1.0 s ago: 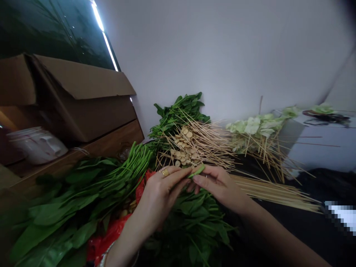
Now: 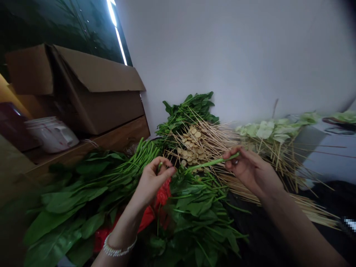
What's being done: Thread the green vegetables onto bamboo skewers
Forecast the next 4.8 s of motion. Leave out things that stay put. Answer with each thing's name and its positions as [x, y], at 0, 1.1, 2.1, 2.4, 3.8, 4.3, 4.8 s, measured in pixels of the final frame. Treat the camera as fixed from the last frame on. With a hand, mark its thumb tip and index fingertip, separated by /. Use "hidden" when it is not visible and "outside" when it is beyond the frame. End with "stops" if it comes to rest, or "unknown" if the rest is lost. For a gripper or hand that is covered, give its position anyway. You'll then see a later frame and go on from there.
slender water spinach stalk: [210, 163] [226, 160] [226, 167] [224, 168] [229, 156] [226, 157] [220, 161]
left hand: [175, 166]/[171, 167] [190, 174]/[193, 183] [203, 172]/[212, 170] [199, 168]/[204, 168] [176, 164]/[179, 163] [149, 164]/[151, 160] [159, 182]/[162, 183]
right hand: [240, 148]/[236, 154] [228, 153]/[223, 158] [210, 168]/[211, 169] [208, 169]/[209, 171] [220, 158]/[218, 157] [222, 157]/[218, 156] [216, 161]/[216, 166]

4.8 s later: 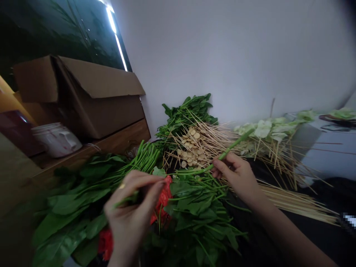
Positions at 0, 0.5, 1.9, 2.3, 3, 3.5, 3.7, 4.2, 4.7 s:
slender water spinach stalk: [217, 161] [209, 172] [171, 207] hidden hidden hidden hidden hidden hidden
thick water spinach stalk: hidden hidden hidden hidden hidden hidden hidden [124, 163] [142, 99]
left hand: [159, 181]/[161, 182] [191, 186]/[198, 178] [151, 224]/[154, 220] outside/[116, 266] unknown
right hand: [213, 161]/[214, 166] [207, 166]/[209, 174] [197, 191]/[197, 191] [198, 184]/[200, 188] [198, 184]/[199, 188] [198, 184]/[199, 189] [198, 184]/[200, 189] [199, 184]/[200, 188] [203, 176]/[202, 179]

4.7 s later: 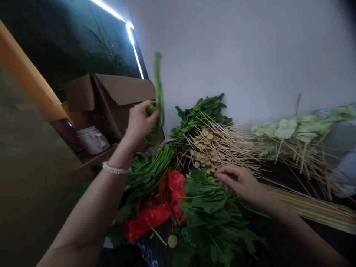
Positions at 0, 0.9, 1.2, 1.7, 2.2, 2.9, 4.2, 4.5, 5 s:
thick water spinach stalk: [158, 104] [224, 158] [222, 158] [223, 157] [222, 161] [220, 166] [226, 169] [225, 165] [225, 165]
left hand: [159, 113]/[157, 108] [163, 168]/[163, 161] [160, 154]/[161, 155] [185, 173]/[184, 174] [177, 178]/[173, 184] [195, 157]/[196, 156] [183, 153]/[185, 157] [163, 140]/[165, 144] [188, 176]/[185, 182]
right hand: [216, 175]/[215, 178] [231, 156]/[229, 156] [230, 158]/[228, 157] [230, 161]/[226, 157] [228, 162]/[225, 158] [226, 163]/[222, 160] [228, 164]/[227, 166] [228, 164]/[223, 160] [229, 163]/[224, 159]

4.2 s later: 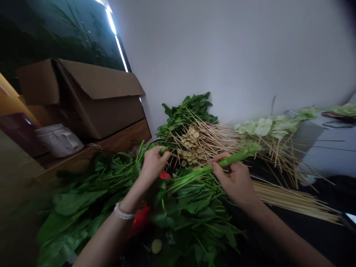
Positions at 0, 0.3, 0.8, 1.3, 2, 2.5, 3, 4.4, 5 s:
thick water spinach stalk: [210, 168] [209, 165] [210, 164] [207, 167] [203, 167] [209, 166] [208, 166] [218, 157] [225, 149]
left hand: [168, 154]/[170, 158] [144, 140]/[147, 144] [172, 178]/[170, 184] [162, 168]/[159, 173] [200, 164]/[202, 162] [207, 169]/[217, 164] [201, 167]/[205, 170] [173, 183]/[170, 186] [171, 170]/[166, 177]
right hand: [213, 163]/[212, 165] [212, 163]/[208, 159] [213, 162]/[209, 159] [208, 167]/[203, 161] [206, 166]/[201, 153] [205, 167]/[198, 151] [202, 169]/[196, 154] [223, 152]/[221, 149] [229, 152]/[227, 142]

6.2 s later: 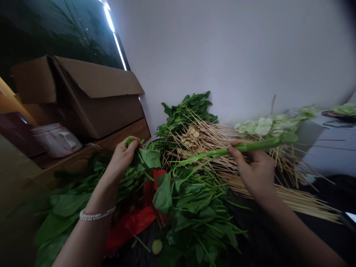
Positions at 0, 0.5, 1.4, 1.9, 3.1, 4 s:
thick water spinach stalk: [225, 151] [221, 159] [218, 158] [231, 154] [221, 155] [223, 155]
left hand: [143, 142]/[143, 146] [188, 172]/[188, 167] [181, 164]/[182, 167] [158, 146]/[160, 146] [172, 154]/[175, 157] [211, 167]/[214, 161]
right hand: [232, 149]/[231, 145] [222, 155]/[225, 152] [220, 154]/[220, 155] [235, 143]/[237, 146] [223, 150]/[225, 150] [219, 152]/[221, 154]

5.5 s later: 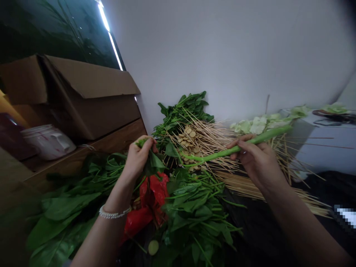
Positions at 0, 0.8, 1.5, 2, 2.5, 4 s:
thick water spinach stalk: [235, 150] [244, 139] [235, 143] [249, 138] [238, 144] [241, 146]
left hand: [155, 141]/[157, 144] [176, 156]/[176, 154] [165, 148]/[168, 152] [157, 144]/[157, 149] [198, 160]/[198, 155] [196, 156]/[197, 156]
right hand: [238, 142]/[240, 144] [256, 131]/[257, 133] [241, 136]/[240, 138] [253, 131]/[254, 135] [239, 137]/[240, 140] [224, 146]/[224, 146]

